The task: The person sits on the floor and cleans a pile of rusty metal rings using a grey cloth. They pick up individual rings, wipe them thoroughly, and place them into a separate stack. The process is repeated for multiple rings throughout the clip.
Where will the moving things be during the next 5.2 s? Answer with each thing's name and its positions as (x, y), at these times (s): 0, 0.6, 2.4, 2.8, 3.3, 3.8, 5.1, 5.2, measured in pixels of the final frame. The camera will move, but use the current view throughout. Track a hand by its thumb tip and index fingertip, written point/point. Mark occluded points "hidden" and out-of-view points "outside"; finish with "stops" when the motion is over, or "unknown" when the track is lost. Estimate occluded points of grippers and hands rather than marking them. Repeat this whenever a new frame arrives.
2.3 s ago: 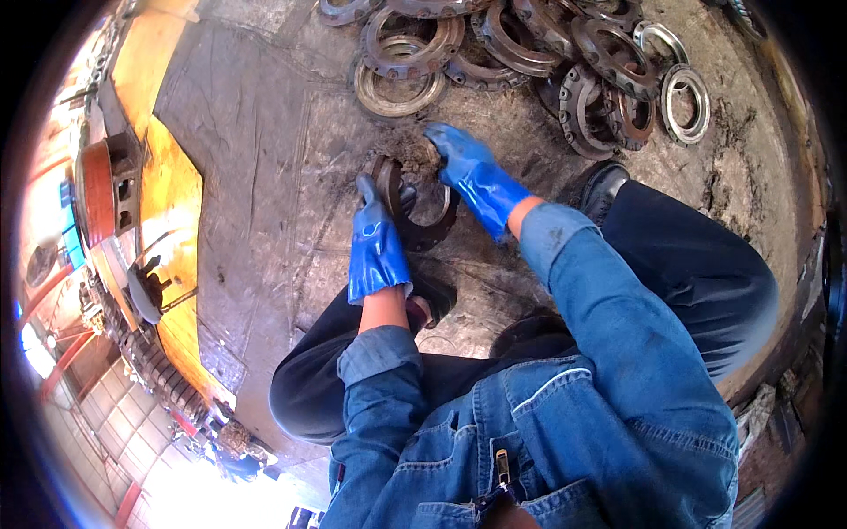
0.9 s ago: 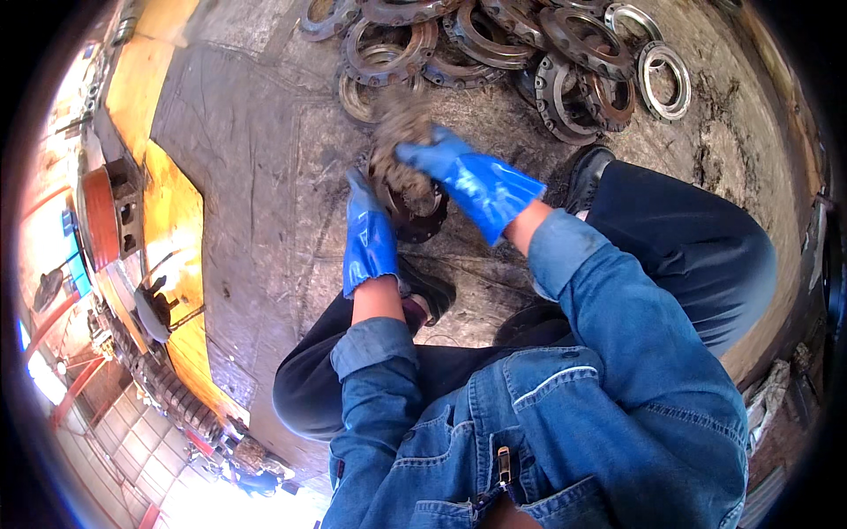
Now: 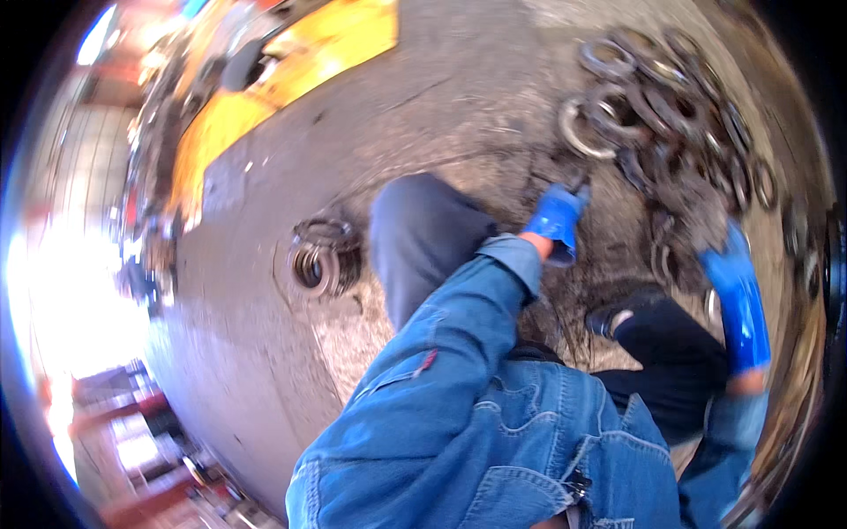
grey fibrous cloth: (693, 212) (714, 202) (763, 218) (802, 258) (803, 282) (789, 275) (538, 209) (537, 206)
dark rusty metal ring: (569, 183) (422, 117) hidden hidden hidden hidden hidden hidden
rusty flanged metal ring: (714, 226) (714, 226) (714, 226) (714, 226) (714, 226) (703, 210) (546, 192) (548, 189)
left hand: (585, 189)/(577, 196) (426, 128)/(422, 91) (312, 197)/(308, 198) (436, 56)/(429, 50) (685, 208)/(701, 203) (696, 230)/(701, 228) (537, 167)/(527, 172) (539, 168)/(526, 169)
right hand: (702, 240)/(705, 215) (717, 229)/(727, 200) (791, 229)/(782, 210) (816, 292)/(821, 249) (813, 325)/(815, 289) (809, 320)/(808, 289) (557, 237)/(552, 212) (549, 221)/(540, 202)

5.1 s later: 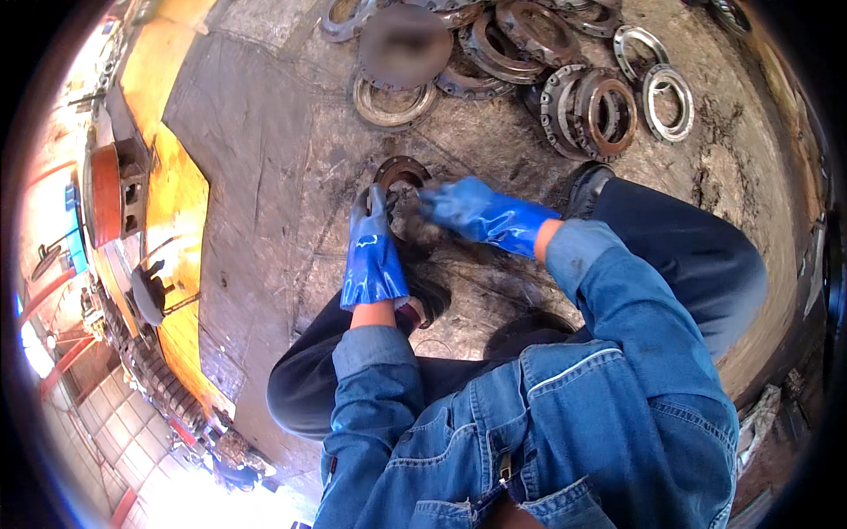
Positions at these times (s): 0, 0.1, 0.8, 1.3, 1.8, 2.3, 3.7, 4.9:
grey fibrous cloth: (413, 216) (411, 211) (420, 223) (397, 186) (412, 199) (423, 219) (386, 207) (448, 223)
left hand: (375, 185)/(377, 190) (377, 184)/(374, 188) (369, 183)/(372, 186) (359, 187)/(369, 190) (360, 181)/(373, 185) (378, 177)/(379, 183) (357, 185)/(382, 175) (352, 182)/(384, 181)
right hand: (451, 221)/(427, 205) (433, 214)/(410, 205) (426, 230)/(414, 226) (395, 213)/(399, 193) (426, 192)/(406, 189) (424, 228)/(411, 226) (407, 240)/(402, 208) (445, 232)/(443, 226)

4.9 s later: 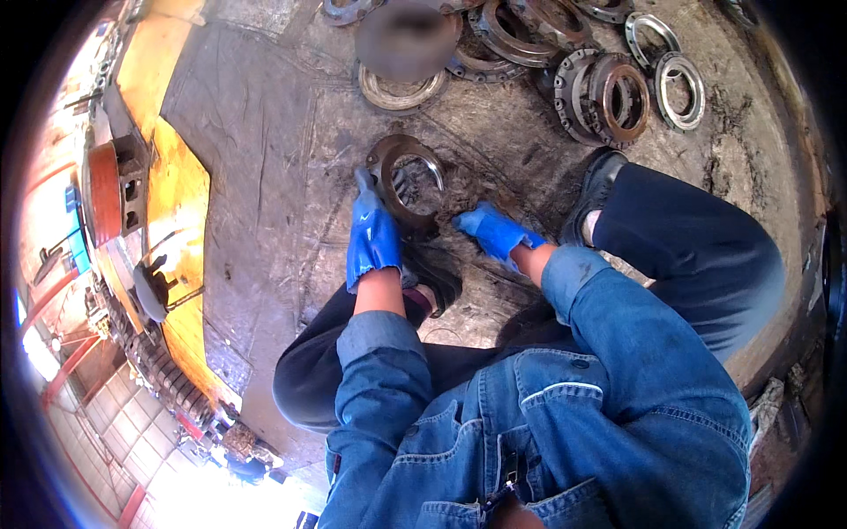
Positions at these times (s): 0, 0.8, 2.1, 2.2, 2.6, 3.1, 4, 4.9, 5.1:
grey fibrous cloth: (457, 209) (628, 30) (618, 80) (628, 74) (620, 55) (637, 36) hidden hidden hidden
rusty flanged metal ring: (406, 185) (411, 187) (307, 363) (306, 358) (299, 360) (299, 360) hidden hidden hidden
reddish-brown metal ring: (621, 101) (621, 101) (621, 101) (621, 101) (621, 101) (621, 101) (621, 101) (622, 101) (573, 117)
left hand: (356, 169)/(389, 167) (408, 163)/(412, 172) (294, 338)/(304, 335) (295, 334)/(304, 334) (291, 352)/(280, 359) (298, 399)/(296, 402) (537, 94)/(537, 66) (619, 120)/(619, 115) (581, 138)/(581, 115)
right hand: (454, 219)/(452, 212) (647, 60)/(642, 38) (638, 62)/(628, 66) (647, 57)/(637, 59) (647, 52)/(641, 55) (685, 50)/(654, 31) unknown

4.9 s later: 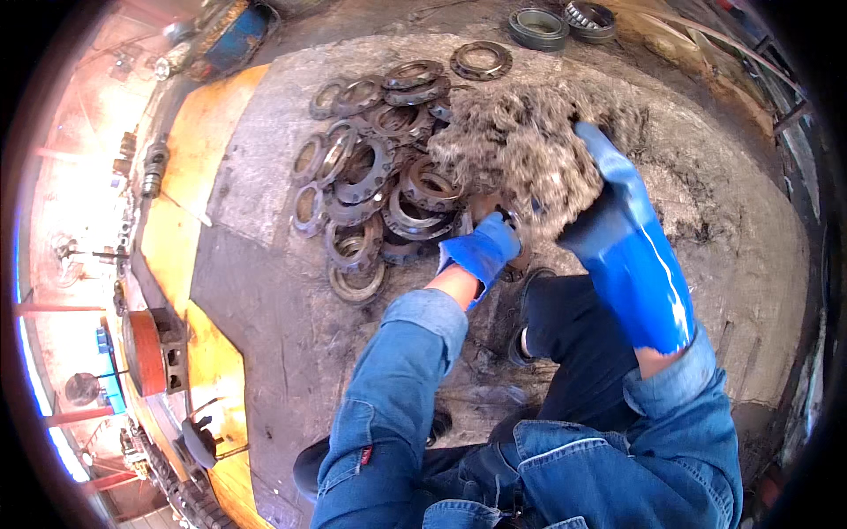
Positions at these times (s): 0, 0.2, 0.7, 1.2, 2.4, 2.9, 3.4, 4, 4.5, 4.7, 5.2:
grey fibrous cloth: (529, 148) (519, 135) (413, 311) (401, 364) (387, 336) (391, 334) (409, 363) (435, 288) (401, 328) (396, 340) (434, 364)
reddish-brown metal ring: (500, 231) (455, 273) (412, 350) (392, 349) (390, 352) (394, 352) (390, 354) (415, 349) (398, 356) (403, 348) (397, 346)
left hand: (507, 247)/(509, 241) (472, 284)/(470, 265) (398, 331)/(395, 325) (371, 341)/(371, 339) (361, 352)/(369, 351) (359, 346)/(370, 348) (365, 346)/(364, 342) (412, 349)/(400, 343) (372, 355)/(367, 344) (375, 331)/(390, 323) (345, 347)/(369, 339)
right hand: (606, 149)/(552, 117) (602, 142)/(543, 99) (413, 314)/(418, 286) (419, 358)/(402, 354) (384, 337)/(374, 338) (411, 355)/(396, 355) (410, 370)/(403, 367) (439, 281)/(432, 273) (404, 344)/(403, 326) (382, 357)/(377, 335) (436, 380)/(430, 358)

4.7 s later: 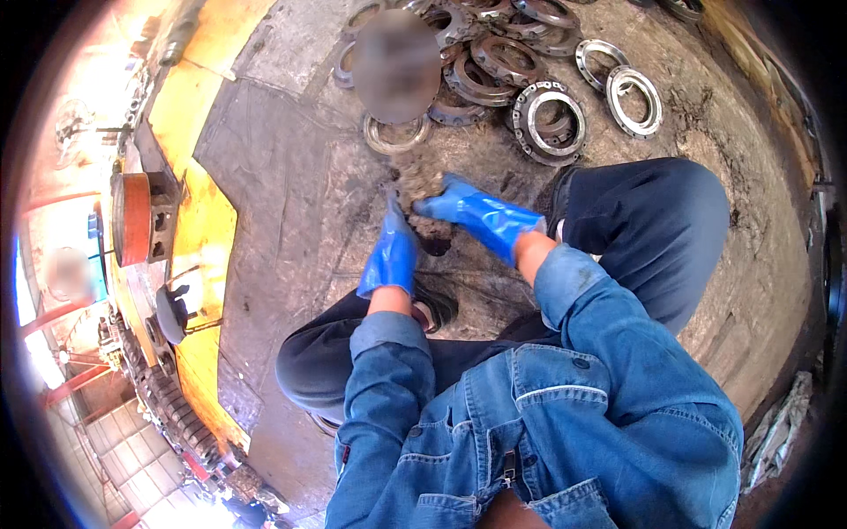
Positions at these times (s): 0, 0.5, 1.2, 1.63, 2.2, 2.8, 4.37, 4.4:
grey fibrous cloth: (426, 196) (454, 241) (428, 193) (450, 236) (390, 154) (453, 151) (554, 104) (547, 109)
reddish-brown metal ring: (421, 218) (415, 215) (406, 219) (401, 222) (414, 220) (409, 224) (322, 371) (322, 379)
left hand: (396, 193)/(411, 190) (357, 206)/(382, 205) (361, 207)/(384, 217) (358, 214)/(383, 215) (361, 197)/(390, 192) (394, 205)/(401, 206) (303, 360)/(305, 357) (303, 365)/(305, 363)
right hand: (407, 210)/(404, 188) (454, 258)/(451, 235) (440, 207)/(441, 196) (435, 249)/(433, 239) (382, 180)/(382, 169) (471, 170)/(475, 143) (566, 101)/(559, 91) (558, 106)/(552, 95)

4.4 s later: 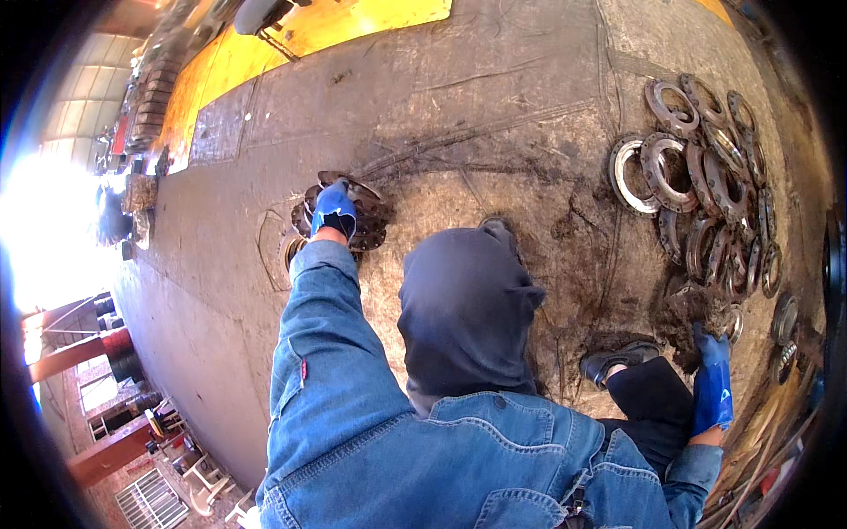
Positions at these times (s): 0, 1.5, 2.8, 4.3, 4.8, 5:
grey fibrous cloth: (693, 317) (679, 293) (764, 422) (636, 252) (572, 270) (592, 288)
grey notched metal ring: (688, 316) (688, 316) (689, 315) (598, 262) (592, 248) (586, 246)
left hand: (346, 187)/(348, 186) (679, 266)/(683, 252) (680, 290)/(676, 284) (596, 213)/(599, 230) (566, 188)/(576, 210) (562, 190)/(557, 211)
right hand: (700, 328)/(704, 317) (665, 347)/(692, 317) (755, 438)/(754, 423) (645, 254)/(653, 234) (566, 294)/(579, 266) (593, 292)/(609, 271)

